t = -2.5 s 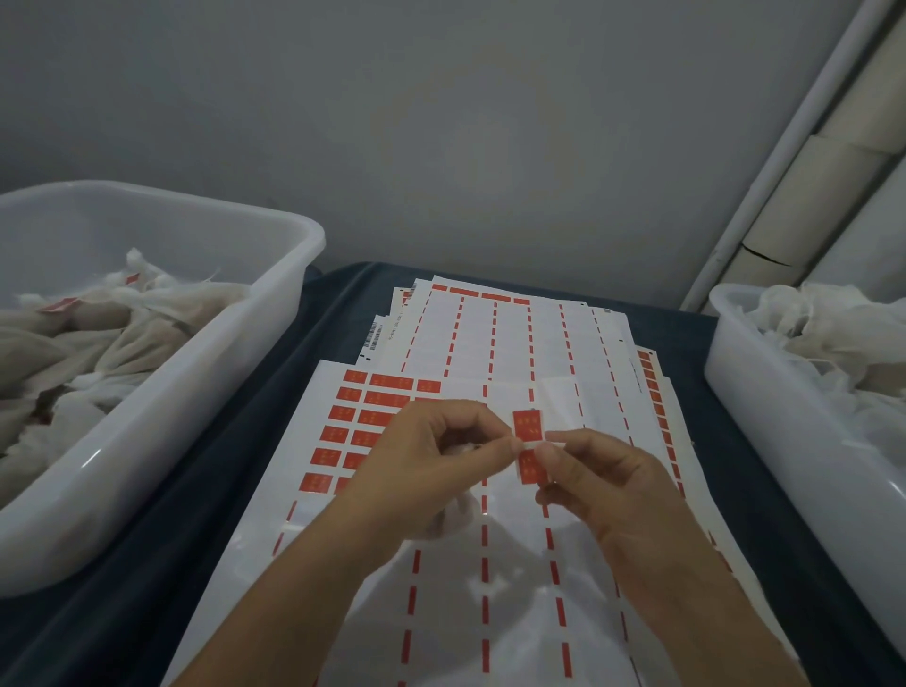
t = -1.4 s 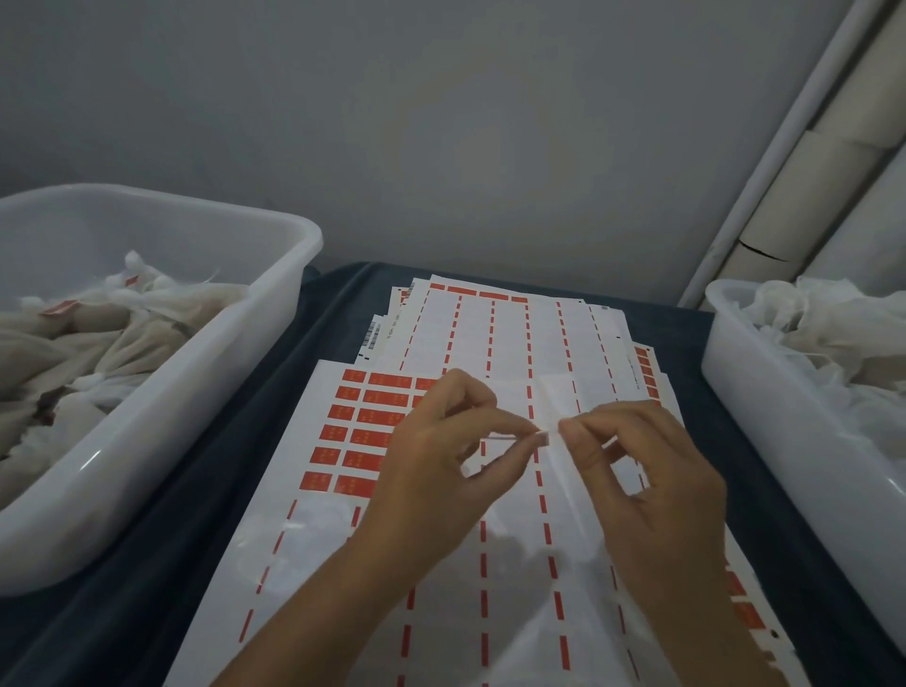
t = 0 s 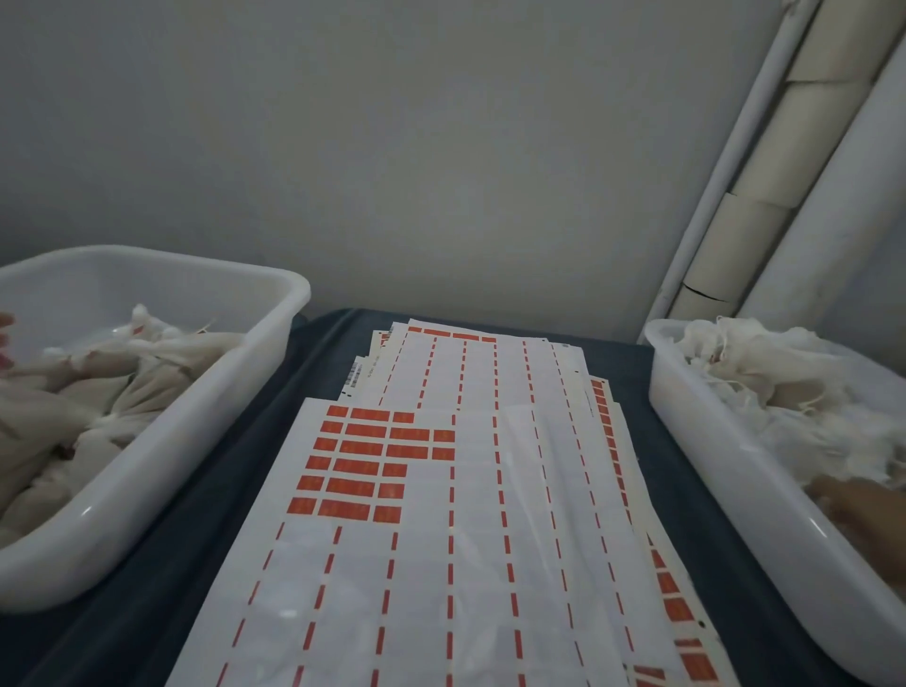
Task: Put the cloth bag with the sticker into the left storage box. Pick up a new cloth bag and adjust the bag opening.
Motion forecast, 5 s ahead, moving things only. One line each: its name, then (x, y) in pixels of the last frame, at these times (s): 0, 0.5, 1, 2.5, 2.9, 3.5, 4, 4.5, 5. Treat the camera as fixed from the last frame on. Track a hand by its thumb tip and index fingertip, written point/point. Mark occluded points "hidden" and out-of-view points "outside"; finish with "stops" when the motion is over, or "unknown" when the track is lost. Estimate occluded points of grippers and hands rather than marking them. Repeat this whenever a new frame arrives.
small white cloth bag: hidden hidden hidden (457, 586) (474, 591) (408, 429) (490, 632) (508, 544) (478, 527)

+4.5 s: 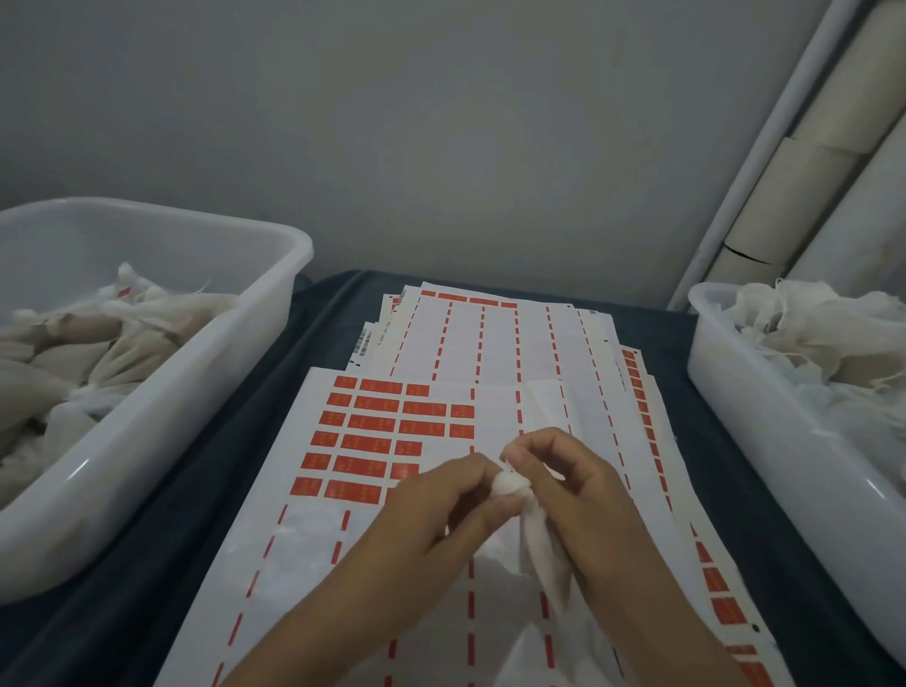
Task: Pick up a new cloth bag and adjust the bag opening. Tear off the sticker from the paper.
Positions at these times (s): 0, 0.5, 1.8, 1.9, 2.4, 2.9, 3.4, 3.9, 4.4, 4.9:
small white cloth bag: (544, 545) (508, 526) (525, 532) (524, 532) (533, 521) (413, 540) hidden hidden hidden hidden
red sticker: (437, 409) (437, 409) (437, 409) (437, 409) (437, 409) (437, 409) (437, 409) (437, 409) (445, 370) (430, 377)
white sheet of red stickers: (474, 574) (474, 574) (474, 574) (474, 574) (474, 574) (474, 574) (446, 512) (427, 487) (438, 490) (435, 499)
left hand: (518, 500)/(513, 507) (506, 479)/(510, 481) (531, 481)/(516, 458) (525, 483)/(518, 464) (409, 412)/(432, 413) (406, 393)/(421, 388) (461, 408)/(454, 381) (464, 400)/(455, 367) (456, 378)/(452, 369) (460, 371)/(459, 362)
right hand: (518, 451)/(499, 447) (527, 470)/(497, 451) (516, 465)/(483, 465) (519, 467)/(488, 461) (508, 470)/(483, 453) (498, 414)/(496, 392) (468, 397)/(485, 394) (471, 363)/(468, 372) (468, 353)/(457, 356) (451, 348)/(433, 306)

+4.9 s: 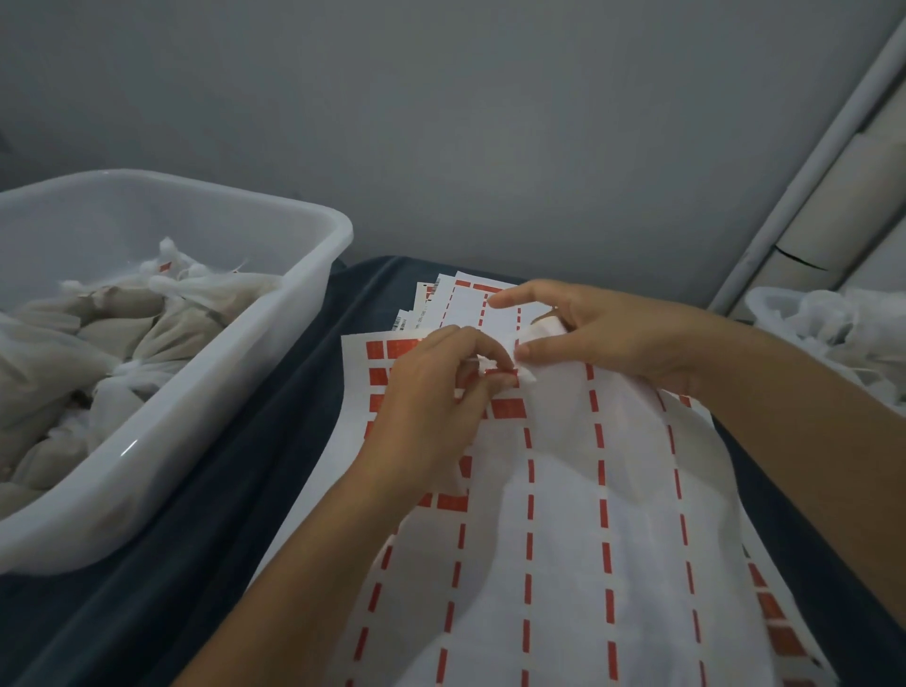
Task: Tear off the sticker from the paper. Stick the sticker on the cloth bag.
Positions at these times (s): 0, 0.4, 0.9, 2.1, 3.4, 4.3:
red sticker: (503, 377) (510, 373) (525, 379) (524, 373) (641, 418) (699, 396)
white sheet of red stickers: (512, 513) (512, 511) (522, 512) (522, 514) (538, 570) (538, 570)
left hand: (510, 368)/(512, 360) (512, 396)/(501, 368) (517, 408)/(513, 384) (523, 380)/(510, 368) (607, 547)/(606, 456) (586, 490)/(589, 468)
right hand: (502, 344)/(483, 298) (538, 385)/(498, 315) (540, 383)/(505, 298) (549, 381)/(508, 309) (577, 486)/(573, 427) (589, 493)/(632, 406)

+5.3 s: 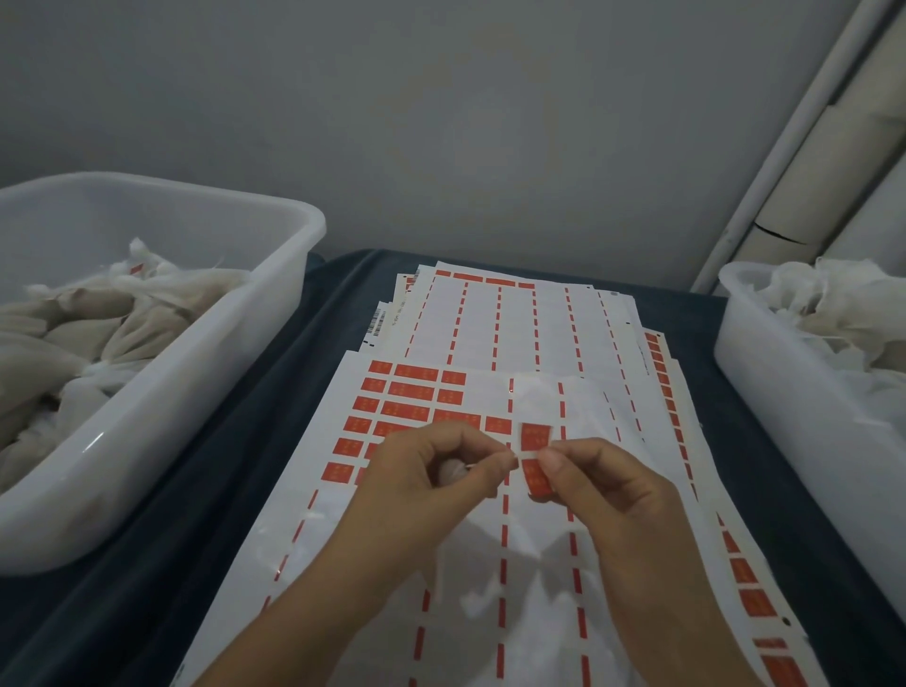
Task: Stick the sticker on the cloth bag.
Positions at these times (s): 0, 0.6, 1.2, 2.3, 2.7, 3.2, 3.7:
small white cloth bag: (436, 564) (440, 566) (440, 554) (451, 564) (456, 568) (466, 568) hidden
red sticker: (537, 459) (534, 458) (510, 440) (538, 460) (520, 441) (532, 448) (534, 456)
left hand: (513, 447)/(512, 464) (524, 447)/(530, 459) (507, 448)/(511, 456) (548, 478)/(544, 432) (512, 446)/(523, 446) (527, 461)/(538, 455) (588, 500)/(546, 428)
right hand: (551, 462)/(531, 452) (550, 465)/(534, 451) (578, 440)/(548, 410) (543, 458)/(549, 446) (543, 472)/(531, 426) (543, 475)/(530, 444) (503, 496)/(510, 466)

